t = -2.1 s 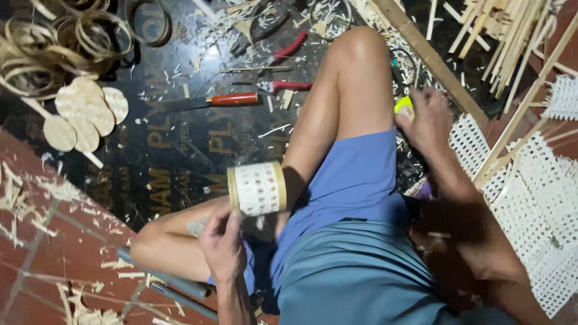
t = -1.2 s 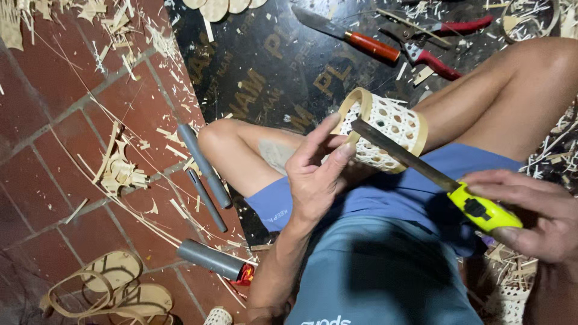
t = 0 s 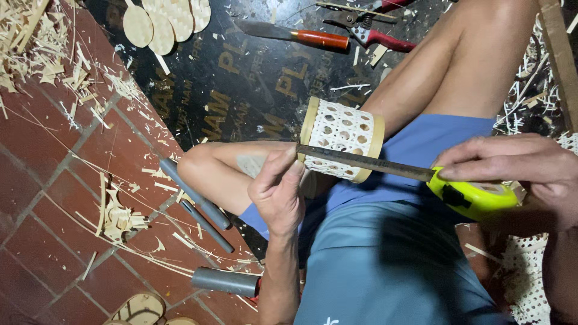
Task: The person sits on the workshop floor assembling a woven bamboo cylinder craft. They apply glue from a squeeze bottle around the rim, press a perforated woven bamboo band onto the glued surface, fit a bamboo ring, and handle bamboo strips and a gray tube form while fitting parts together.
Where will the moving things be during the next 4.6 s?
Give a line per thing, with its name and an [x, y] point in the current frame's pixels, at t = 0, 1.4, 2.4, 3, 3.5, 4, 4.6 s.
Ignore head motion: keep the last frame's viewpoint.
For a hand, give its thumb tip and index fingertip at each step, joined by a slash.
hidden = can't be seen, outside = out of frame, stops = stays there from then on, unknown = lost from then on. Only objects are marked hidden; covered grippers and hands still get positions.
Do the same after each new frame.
woven bamboo cylinder cup: [340, 140] [341, 154] [280, 148] [288, 205] [295, 205] [301, 203] [266, 198]
yellow tape measure: [471, 196] [461, 187] stops
glue squeeze bottle with red cap: hidden outside outside [364, 167] [327, 171] [302, 184] [411, 151]
left hand: [300, 165]/[293, 148] [358, 194]/[309, 121] [323, 202]/[243, 123] [309, 201]/[236, 199] [310, 191]/[240, 194] [318, 194]/[250, 188] [293, 192]/[206, 196]
right hand: [488, 182]/[450, 172] [371, 140]/[353, 121] outside [418, 170]/[387, 120] [386, 168]/[359, 126] [378, 174]/[339, 134] [442, 162]/[417, 121]

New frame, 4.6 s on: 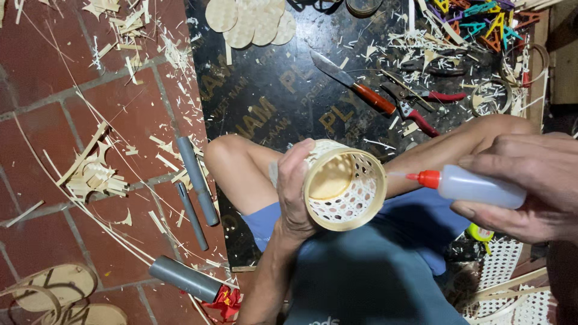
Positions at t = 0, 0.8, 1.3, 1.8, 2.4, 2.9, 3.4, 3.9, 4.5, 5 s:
woven bamboo cylinder cup: [343, 186] [345, 179] [355, 164] [362, 165] [370, 170] [363, 177] [366, 179] [382, 175] [389, 171] [390, 170]
glue squeeze bottle with red cap: [474, 187] [468, 187] [456, 202] [460, 196] [469, 200] [500, 178] [512, 175] [527, 181] [473, 189] [454, 189]
left hand: [354, 191]/[303, 165] [362, 188]/[304, 151] [378, 208]/[316, 135] [380, 220]/[331, 135] [389, 214]/[341, 144] [362, 197]/[353, 149] [380, 210]/[353, 147] [395, 229]/[348, 142] [403, 220]/[355, 137] [404, 220]/[358, 138]
right hand: [467, 206]/[457, 167] [462, 214]/[449, 177] [450, 229]/[445, 178] [455, 225]/[448, 172] [468, 223]/[454, 184] [481, 198]/[488, 158] [488, 196]/[501, 158] [505, 195]/[516, 160] [472, 210]/[468, 174] [454, 211]/[459, 174]

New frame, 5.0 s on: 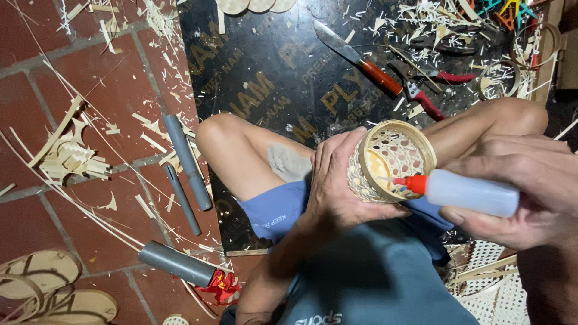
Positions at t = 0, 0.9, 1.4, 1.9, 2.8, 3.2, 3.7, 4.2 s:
woven bamboo cylinder cup: [390, 162] [394, 167] [390, 181] [376, 176] [366, 213] [368, 202] [366, 192] [357, 198]
glue squeeze bottle with red cap: [464, 192] [482, 202] [462, 184] [480, 178] hidden hidden hidden hidden
left hand: [401, 213]/[359, 129] [398, 196]/[365, 130] [388, 196]/[369, 145] [382, 200]/[354, 134] [379, 235]/[376, 168] [377, 222]/[366, 171] [366, 198]/[349, 171] [364, 218]/[343, 173]
right hand: [455, 207]/[462, 170] [474, 230]/[453, 182] [450, 193]/[466, 157] [465, 191]/[471, 153] [416, 250]/[379, 199] [414, 236]/[403, 202] [398, 247]/[397, 231] [389, 250]/[377, 228]

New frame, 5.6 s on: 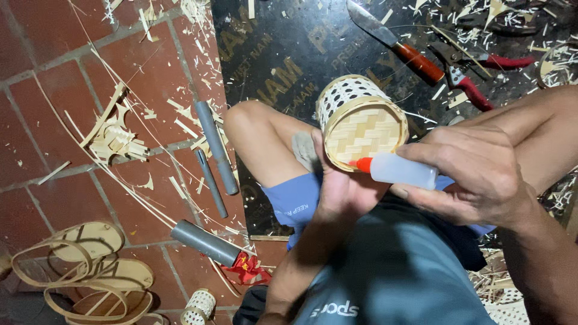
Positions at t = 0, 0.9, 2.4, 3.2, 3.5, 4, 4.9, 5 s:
woven bamboo cylinder cup: [361, 122] [343, 128] [363, 131] [345, 132] [326, 127] [190, 201] hidden hidden
glue squeeze bottle with red cap: [398, 171] [442, 148] [402, 163] [457, 167] [453, 142] outside outside outside
left hand: [312, 135]/[374, 113] [304, 144]/[345, 105] [316, 140]/[378, 120] [321, 134]/[360, 120] [285, 142]/[334, 113] [190, 204]/[185, 198] [197, 141]/[184, 137] [212, 118]/[198, 112]
right hand: [398, 184]/[406, 150] [418, 152]/[445, 128] [386, 168]/[412, 140] [427, 169]/[462, 146] [461, 148]/[482, 126] [430, 56]/[432, 48] outside outside

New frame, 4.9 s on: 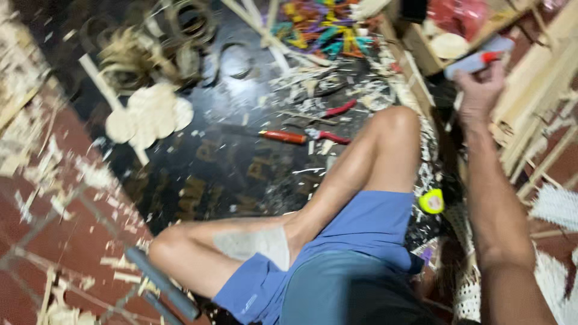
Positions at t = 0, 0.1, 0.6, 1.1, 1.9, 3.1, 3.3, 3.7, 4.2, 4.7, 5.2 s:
glue squeeze bottle with red cap: [472, 63] [450, 91] [431, 92] [435, 88] [441, 83] stops
perforated woven bamboo band: hidden hidden hidden hidden hidden [540, 292] outside [291, 96] [177, 195] [171, 194] [174, 188]
left hand: [150, 279]/[137, 282] [155, 252]/[140, 253] [184, 235]/[171, 232] [213, 198]/[210, 194] [197, 210]/[195, 204] [177, 192]/[172, 189] [179, 193]/[174, 191] [302, 182]/[308, 172] [227, 168]/[235, 167] [229, 166]/[230, 162] [234, 162]/[240, 161]
right hand: [458, 71]/[477, 53] [442, 88]/[457, 82] [425, 102]/[437, 86] [391, 110]/[394, 104] unknown

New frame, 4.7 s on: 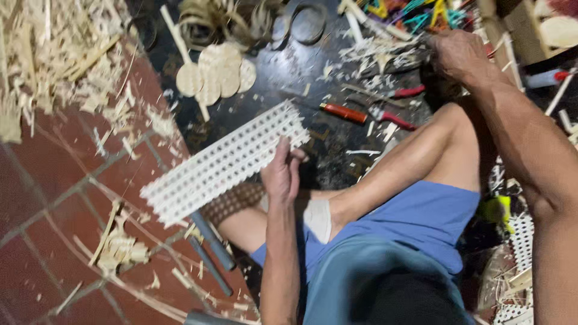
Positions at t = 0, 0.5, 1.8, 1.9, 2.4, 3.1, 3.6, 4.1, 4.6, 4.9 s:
perforated woven bamboo band: [226, 162] [230, 158] [307, 104] [307, 102] [341, 113] [332, 131] [338, 144] [336, 154] [341, 134] [337, 133]
dark metal scissors: hidden hidden hidden [483, 144] [449, 172] [451, 162] [449, 162] [459, 156] [506, 169] hidden
left hand: [283, 144]/[284, 141] [288, 141]/[293, 141] [394, 106]/[401, 107] [393, 102]/[400, 101] [450, 126]/[458, 128] [434, 131]/[444, 131] [432, 147]/[442, 147] [433, 163]/[441, 159] [430, 153]/[430, 143] [416, 158]/[417, 150]
right hand: [431, 47]/[433, 44] [535, 153]/[532, 148] [462, 134]/[488, 125] [464, 152]/[488, 145] [424, 196]/[430, 173] [427, 184]/[434, 156] [424, 182]/[429, 167] [434, 183]/[436, 167] [511, 161]/[490, 176] [459, 190]/[479, 186]

